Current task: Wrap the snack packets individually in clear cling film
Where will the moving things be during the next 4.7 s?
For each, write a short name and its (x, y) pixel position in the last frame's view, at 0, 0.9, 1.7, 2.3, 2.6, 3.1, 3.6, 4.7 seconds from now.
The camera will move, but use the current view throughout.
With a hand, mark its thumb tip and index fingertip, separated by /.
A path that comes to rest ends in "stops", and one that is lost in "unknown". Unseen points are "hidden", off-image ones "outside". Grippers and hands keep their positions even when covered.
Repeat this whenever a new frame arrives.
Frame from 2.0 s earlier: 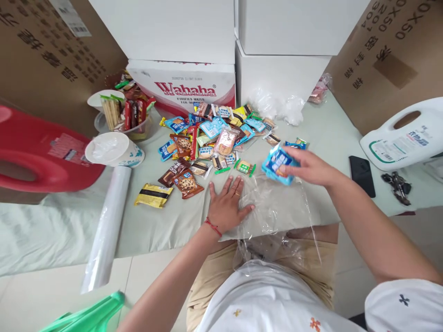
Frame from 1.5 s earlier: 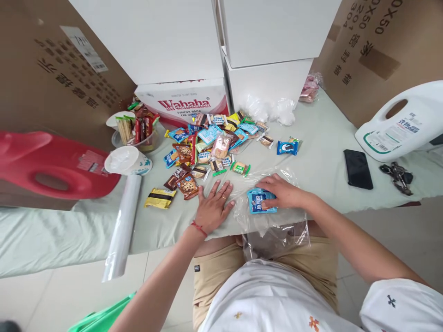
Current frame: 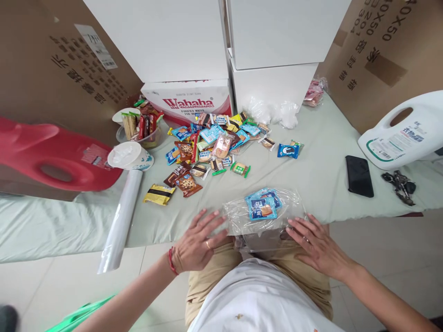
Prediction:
blue snack packets: (263, 205) (263, 205) (267, 200) (268, 202) (268, 202) (258, 194) (262, 200) (323, 187)
clear cling film sheet: (264, 212) (264, 204) (274, 200) (282, 202) (276, 203) (259, 194) (262, 200) (323, 187)
left hand: (215, 243)/(233, 234) (222, 207)/(222, 204) (258, 199)/(264, 199) (261, 205)/(268, 198) (261, 205)/(265, 194) (255, 199)/(253, 190) (260, 190)/(253, 190) (230, 219)/(224, 222)
right hand: (297, 249)/(285, 231) (283, 177)/(279, 177) (269, 204)/(264, 193) (302, 177)/(303, 176) (288, 195)/(292, 196) (261, 194)/(258, 194) (248, 240)/(243, 219) (316, 175)/(326, 178)

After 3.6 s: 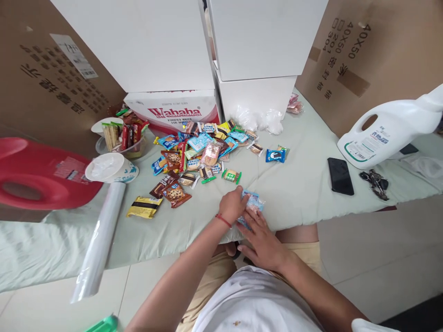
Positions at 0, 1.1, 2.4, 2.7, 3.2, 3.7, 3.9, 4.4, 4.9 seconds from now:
blue snack packets: (252, 205) (309, 189) (303, 114) stops
clear cling film sheet: (252, 205) (309, 189) (303, 114) stops
crinkled clear cling film sheet: hidden hidden (248, 116) (249, 115) (231, 210) (226, 227) (223, 222) (232, 208) (232, 210)
crumpled cling film wad: (246, 118) (246, 118) (244, 116) (241, 121) (249, 147) stops
left hand: (250, 195)/(244, 196) (221, 227)/(215, 230) (184, 273)/(181, 278) (183, 267)/(181, 272) (234, 212)/(229, 199) (218, 214)/(218, 224) (210, 218)/(208, 224) (224, 227)/(218, 201) (235, 220)/(229, 211)
right hand: (240, 247)/(235, 226) (302, 177)/(311, 179) (256, 121)/(258, 118) (259, 109)/(258, 110) (239, 204)/(243, 207) (230, 217)/(238, 219) (235, 209)/(242, 212) (243, 200)/(250, 204) (238, 226)/(238, 219)

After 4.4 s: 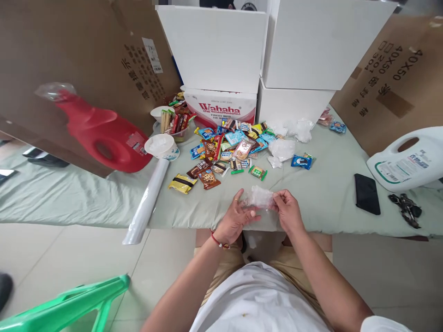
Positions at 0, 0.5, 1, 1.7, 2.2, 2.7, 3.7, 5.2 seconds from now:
crinkled clear cling film sheet: (261, 197) (262, 199) (262, 206) (263, 209) (263, 203) (269, 193) (280, 189) (267, 193)
left hand: (256, 210)/(247, 190) (264, 207)/(256, 200) (253, 210)/(246, 200) (258, 193)/(255, 194) (263, 193)/(261, 193) (257, 190)/(251, 190) (278, 188)/(274, 191) (231, 173)/(233, 181)
right hand: (273, 193)/(276, 199) (265, 214)/(266, 209) (274, 200)/(275, 196) (276, 188)/(271, 191) (284, 191)/(278, 196) (281, 191)/(281, 194) (278, 203)/(274, 202) (303, 209)/(305, 210)

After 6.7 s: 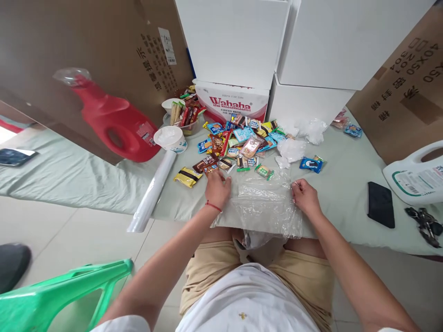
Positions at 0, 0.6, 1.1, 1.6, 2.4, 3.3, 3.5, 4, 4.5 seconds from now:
crinkled clear cling film sheet: (260, 205) (272, 209) (270, 208) (267, 212) (267, 212) (267, 212) (267, 212) (267, 212) (269, 205)
pink and light blue snack packets: (250, 148) (250, 148) (249, 146) (249, 139) (272, 163) (268, 199) stops
small green snack packet: (264, 172) (264, 172) (264, 172) (264, 172) (264, 172) (268, 184) (274, 182) (266, 147) (266, 147)
left hand: (229, 177)/(227, 179) (256, 196)/(259, 182) (252, 194)/(258, 182) (251, 195)/(258, 182) (251, 194)/(257, 182) (249, 194)/(256, 181) (249, 194)/(257, 181) (246, 190)/(253, 178) (248, 183)/(255, 173)
right hand: (292, 182)/(294, 187) (302, 180)/(302, 184) (253, 152)/(250, 150) (253, 145)/(255, 139) (267, 175)/(268, 156) (263, 179)/(269, 175) (269, 174)/(275, 176) (266, 172)/(268, 164) (277, 180)/(274, 181)

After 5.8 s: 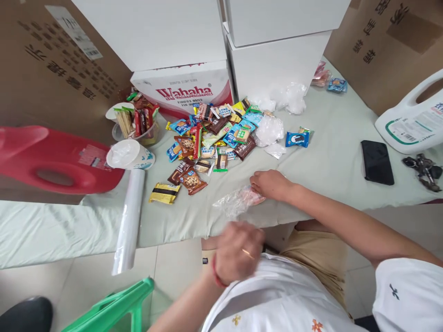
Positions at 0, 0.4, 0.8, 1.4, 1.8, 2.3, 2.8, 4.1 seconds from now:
crinkled clear cling film sheet: (239, 200) (260, 192) (262, 192) (249, 200) (247, 202) (256, 196) (255, 188) (255, 191)
left hand: (249, 240)/(262, 225) (247, 204)/(250, 189) (248, 204)/(253, 190) (246, 207)/(251, 197) (232, 208)/(228, 206) (253, 189)/(251, 185) (252, 192)/(240, 173) (259, 200)/(245, 187)
right hand: (253, 188)/(256, 187) (273, 160)/(273, 165) (273, 173)/(280, 175) (250, 196)/(247, 194) (248, 219)/(246, 194) (256, 214)/(249, 202) (264, 208)/(252, 196) (262, 198)/(252, 185)

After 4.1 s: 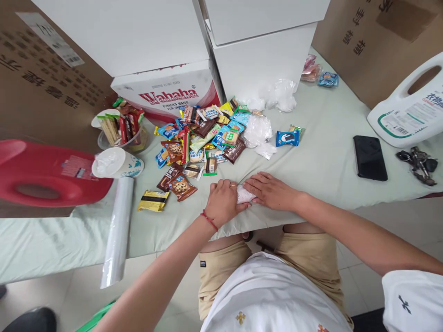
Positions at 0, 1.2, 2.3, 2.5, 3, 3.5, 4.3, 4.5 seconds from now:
crinkled clear cling film sheet: (244, 194) (241, 201) (310, 71) stops
pink and light blue snack packets: (244, 194) (241, 201) (310, 71) stops
small crumpled cling film piece: (255, 102) (255, 102) (255, 102) (255, 102) (258, 104) (250, 180) (255, 182) (252, 181)
left hand: (249, 202)/(235, 189) (247, 194)/(244, 192) (201, 230)/(182, 251) (199, 228)/(182, 243) (197, 230)/(192, 233) (232, 179)/(235, 180) (236, 184)/(231, 188) (249, 186)/(248, 190)
right hand: (253, 200)/(242, 187) (252, 198)/(244, 197) (312, 115)/(316, 124) (307, 127)/(308, 131) (262, 103)/(262, 103) (250, 178)/(257, 178) (266, 194)/(255, 187) (258, 200)/(249, 191)

